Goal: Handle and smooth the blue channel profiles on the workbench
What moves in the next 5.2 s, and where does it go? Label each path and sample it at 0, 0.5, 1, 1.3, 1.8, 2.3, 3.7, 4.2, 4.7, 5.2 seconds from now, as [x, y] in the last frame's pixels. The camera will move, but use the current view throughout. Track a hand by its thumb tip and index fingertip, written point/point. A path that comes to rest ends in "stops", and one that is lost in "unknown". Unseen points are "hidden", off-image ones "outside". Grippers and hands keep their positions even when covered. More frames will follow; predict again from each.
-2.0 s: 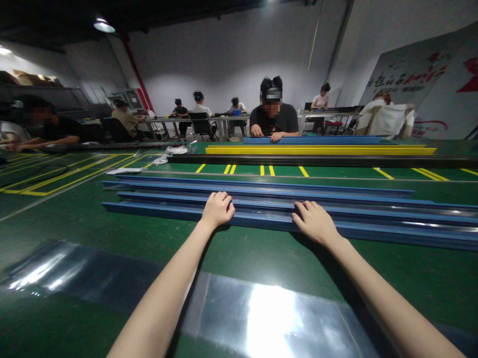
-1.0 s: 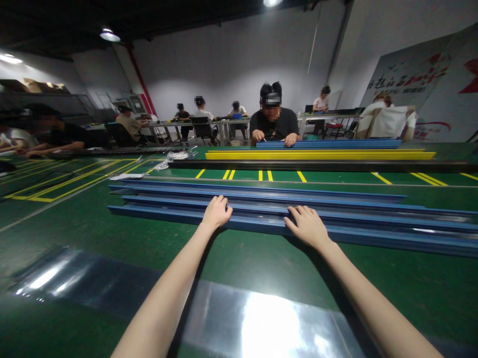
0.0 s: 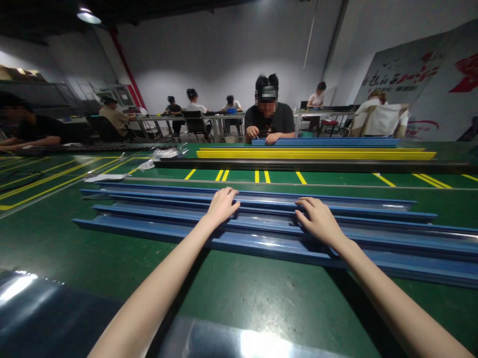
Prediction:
long blue channel profile: [260, 200] [261, 202] [263, 196] [272, 189] [263, 235] [254, 265] [247, 258] [245, 246] [238, 242] [235, 243]
left hand: [238, 201]/[239, 194] [250, 208]/[244, 192] [248, 204]/[244, 184] [254, 200]/[248, 177] [234, 257]/[230, 218] [224, 289]/[220, 246] [208, 245]/[207, 244] [205, 232]/[209, 230] [205, 226]/[208, 225] [208, 229]/[207, 228]
right hand: [297, 211]/[295, 205] [284, 210]/[289, 197] [288, 204]/[294, 186] [301, 200]/[308, 178] [302, 267]/[313, 230] [291, 304]/[302, 265] [287, 289]/[301, 262] [278, 270]/[292, 246] [272, 264]/[287, 241] [273, 270]/[287, 245]

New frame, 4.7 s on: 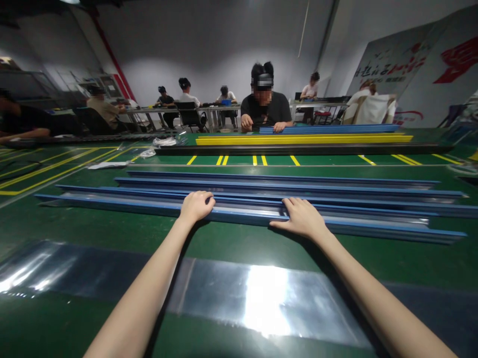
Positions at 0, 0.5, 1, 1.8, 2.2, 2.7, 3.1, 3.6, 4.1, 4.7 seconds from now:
long blue channel profile: [240, 214] [238, 214] [242, 216] [235, 216] [231, 217] [230, 217] [222, 218] [217, 215] [213, 212] [211, 214]
left hand: [211, 199]/[213, 199] [214, 201]/[212, 202] [232, 205]/[230, 203] [291, 211]/[285, 212] [291, 211]/[285, 212] [293, 212]/[285, 211] [297, 214]/[290, 213] [283, 207]/[278, 209] [273, 203]/[269, 207] [286, 209]/[283, 211]
right hand: [270, 224]/[283, 208] [271, 227]/[283, 211] [274, 229]/[282, 209] [324, 207]/[325, 214] [350, 208]/[346, 212] [352, 207]/[348, 212] [314, 208]/[314, 217] [322, 208]/[321, 213] [328, 207]/[325, 210] [319, 210]/[316, 214]

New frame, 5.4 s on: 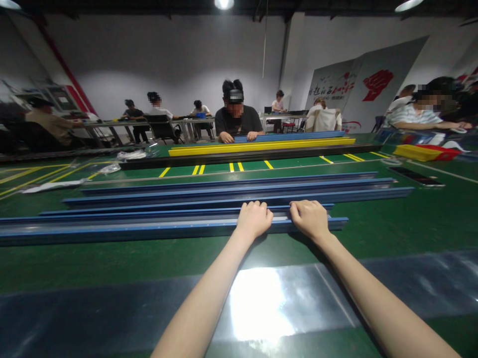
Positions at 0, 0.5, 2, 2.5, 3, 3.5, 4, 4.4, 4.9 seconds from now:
clear plastic film strip: hidden hidden [287, 299] [287, 299] [285, 295] [285, 293] [283, 284] [276, 243] [273, 227]
left hand: [268, 210]/[264, 211] [267, 211]/[263, 210] [279, 211]/[273, 212] [275, 286]/[264, 264] [276, 294]/[266, 266] [271, 283]/[265, 267] [268, 270]/[266, 263] [261, 231]/[262, 233] [263, 215]/[261, 216]
right hand: [293, 204]/[292, 212] [292, 204]/[291, 209] [290, 207]/[294, 212] [291, 207]/[294, 212] [291, 207]/[294, 212] [291, 207]/[294, 213] [290, 207]/[294, 212] [282, 202]/[281, 209] [277, 214]/[282, 219]

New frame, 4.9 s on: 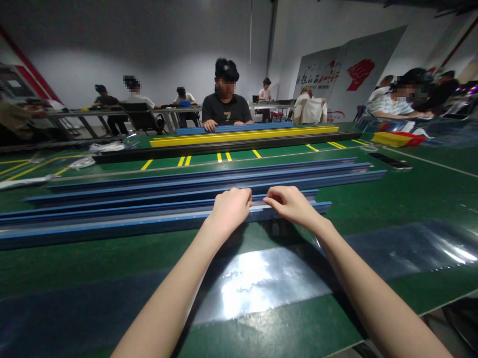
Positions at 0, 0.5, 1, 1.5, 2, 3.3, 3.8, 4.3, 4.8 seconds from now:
clear plastic film strip: [260, 213] [266, 203] [268, 202] [264, 205] stops
left hand: [250, 202]/[248, 203] [258, 209]/[257, 198] [263, 222]/[262, 200] [258, 221]/[261, 199] [256, 219]/[260, 198] [250, 205]/[244, 201] [248, 210]/[244, 202] [245, 207]/[240, 201] [244, 207]/[239, 202]
right hand: [264, 200]/[269, 205] [283, 187]/[289, 192] [297, 186]/[298, 189] [271, 193]/[271, 188] [270, 199]/[271, 193] [270, 195]/[271, 198] [275, 190]/[277, 193] [269, 194]/[271, 198] [272, 191]/[273, 197]

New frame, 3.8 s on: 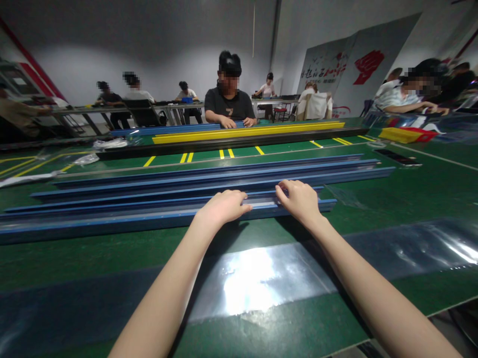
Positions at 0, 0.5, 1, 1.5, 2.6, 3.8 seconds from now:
left hand: [251, 207]/[247, 199] [248, 204]/[243, 198] [247, 204]/[242, 199] [252, 203]/[249, 198] [246, 196]/[240, 198] [291, 224]/[289, 209]
right hand: [278, 187]/[280, 190] [272, 191]/[274, 195] [275, 188]/[277, 194] [271, 192]/[273, 198] [277, 190]/[280, 196] [292, 182]/[292, 189]

